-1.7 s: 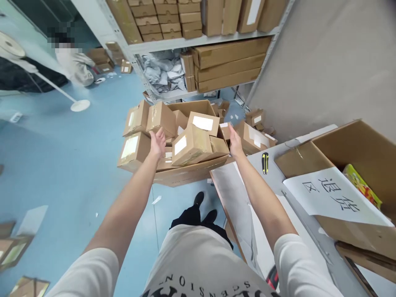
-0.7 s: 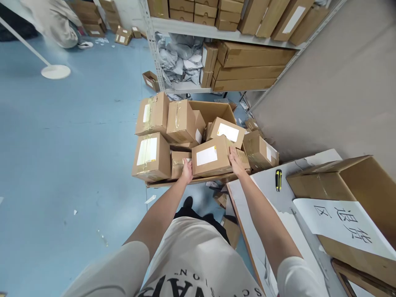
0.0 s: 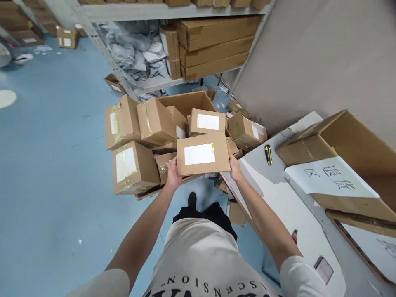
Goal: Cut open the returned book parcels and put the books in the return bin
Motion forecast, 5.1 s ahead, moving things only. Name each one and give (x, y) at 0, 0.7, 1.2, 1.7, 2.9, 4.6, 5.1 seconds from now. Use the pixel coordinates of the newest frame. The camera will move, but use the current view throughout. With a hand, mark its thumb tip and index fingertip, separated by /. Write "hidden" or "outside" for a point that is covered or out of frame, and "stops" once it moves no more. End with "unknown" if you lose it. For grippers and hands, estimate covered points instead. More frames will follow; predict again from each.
small cardboard parcel with white label: (202, 153) (274, 198) (289, 220) (287, 217) (281, 214) (286, 215) (284, 212)
left hand: (165, 162)/(182, 154) (263, 185)/(261, 176) (287, 203)/(280, 197) (284, 197)/(279, 196) (279, 197)/(273, 194) (284, 199)/(276, 200) (283, 198)/(276, 199)
right hand: (233, 159)/(225, 147) (310, 233)/(300, 212) (322, 253)/(311, 236) (314, 248)/(307, 233) unknown

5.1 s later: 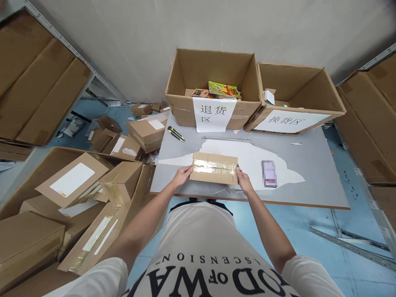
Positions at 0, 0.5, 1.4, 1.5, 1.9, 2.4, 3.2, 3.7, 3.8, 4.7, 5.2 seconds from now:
left hand: (194, 168)/(197, 169) (191, 168)/(195, 167) (193, 175)/(196, 171) (193, 173)/(196, 169) (194, 166)/(194, 170) (196, 168)/(196, 164) (196, 180)/(197, 175) (196, 180)/(197, 177) (195, 179)/(197, 176) (195, 164)/(192, 171) (196, 169)/(195, 166)
right hand: (237, 170)/(231, 175) (239, 174)/(234, 171) (233, 179)/(230, 178) (234, 176)/(232, 176) (233, 169)/(232, 172) (233, 167)/(231, 169) (229, 186)/(229, 178) (229, 184)/(228, 181) (230, 183)/(228, 180) (234, 168)/(234, 175) (234, 168)/(232, 170)

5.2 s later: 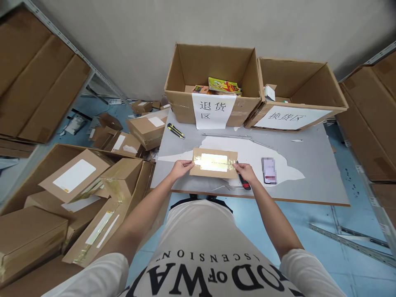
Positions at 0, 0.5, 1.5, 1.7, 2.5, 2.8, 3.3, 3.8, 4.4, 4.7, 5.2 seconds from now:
red and black utility knife: (244, 179) (243, 174) (255, 152) (212, 154) (197, 159) (199, 159) (203, 161) (209, 162) (245, 163) (248, 167) (260, 170)
left hand: (195, 165)/(195, 163) (203, 177)/(202, 165) (209, 185)/(208, 171) stops
right hand: (233, 165)/(232, 167) (243, 179)/(246, 174) (258, 155)/(257, 147) (223, 159)/(216, 148) (211, 164)/(200, 159) (212, 162)/(202, 159) (212, 162)/(205, 160) (215, 163)/(209, 162) (253, 165)/(238, 163) (263, 168)/(244, 165) (268, 177)/(259, 167)

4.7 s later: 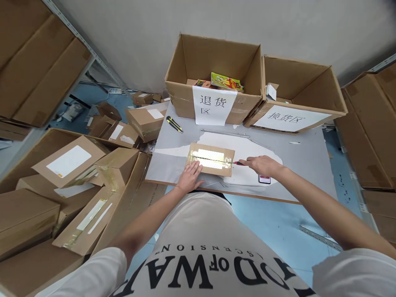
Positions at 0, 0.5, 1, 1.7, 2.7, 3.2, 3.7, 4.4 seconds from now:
small cardboard parcel with white label: (210, 160) (209, 160) (212, 159) (212, 160) (212, 161) (211, 161) (211, 152) (211, 154)
red and black utility knife: (243, 163) (254, 168) (240, 175) (240, 181) (240, 190) (233, 184) (240, 144) (231, 136)
left hand: (203, 181)/(203, 166) (202, 179)/(203, 166) (202, 177)/(203, 150) (204, 175)/(203, 148) (201, 160)/(199, 144) (197, 145)/(198, 144) (190, 156)/(190, 154) (196, 170)/(196, 169)
right hand: (258, 166)/(239, 162) (262, 176)/(254, 165) (240, 175)/(242, 167) (240, 180)/(238, 171) (242, 189)/(240, 185) (235, 182)/(235, 180) (239, 141)/(239, 140) (228, 134)/(229, 133)

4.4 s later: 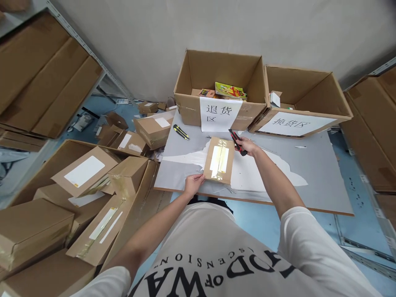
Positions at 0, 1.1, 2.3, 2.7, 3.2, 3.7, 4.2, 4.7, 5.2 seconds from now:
red and black utility knife: (238, 143) (244, 179) (248, 178) (248, 177) (250, 179) (250, 189) (252, 195) (251, 186) (246, 173)
left hand: (205, 176)/(205, 176) (206, 132)/(207, 138) (216, 176)/(214, 149) (217, 175)/(213, 150) (216, 174)/(213, 151) (216, 176)/(213, 151) (215, 174)/(213, 152) (216, 177)/(214, 153) (212, 183)/(214, 169)
right hand: (235, 141)/(236, 140) (244, 175)/(242, 175) (247, 177)/(246, 175) (246, 176)/(244, 170) (248, 178)/(244, 173) (247, 188)/(243, 183) (251, 194)/(247, 187) (254, 190)/(253, 181) (242, 180)/(248, 172)

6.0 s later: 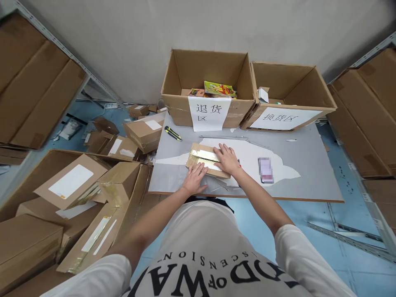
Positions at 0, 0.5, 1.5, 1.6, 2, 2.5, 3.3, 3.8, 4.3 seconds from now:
left hand: (207, 186)/(208, 168) (208, 185)/(208, 168) (191, 164)/(187, 156) (190, 167)/(190, 159) (189, 173)/(190, 165) (191, 177)/(191, 153) (191, 172)/(193, 150) (194, 164)/(199, 154) (203, 170)/(201, 169)
right hand: (215, 162)/(215, 148) (218, 152)/(217, 150) (220, 165)/(229, 147) (219, 165)/(228, 146) (219, 165)/(226, 145) (217, 162)/(220, 148) (214, 189)/(205, 180) (216, 172)/(213, 166) (212, 164)/(212, 165)

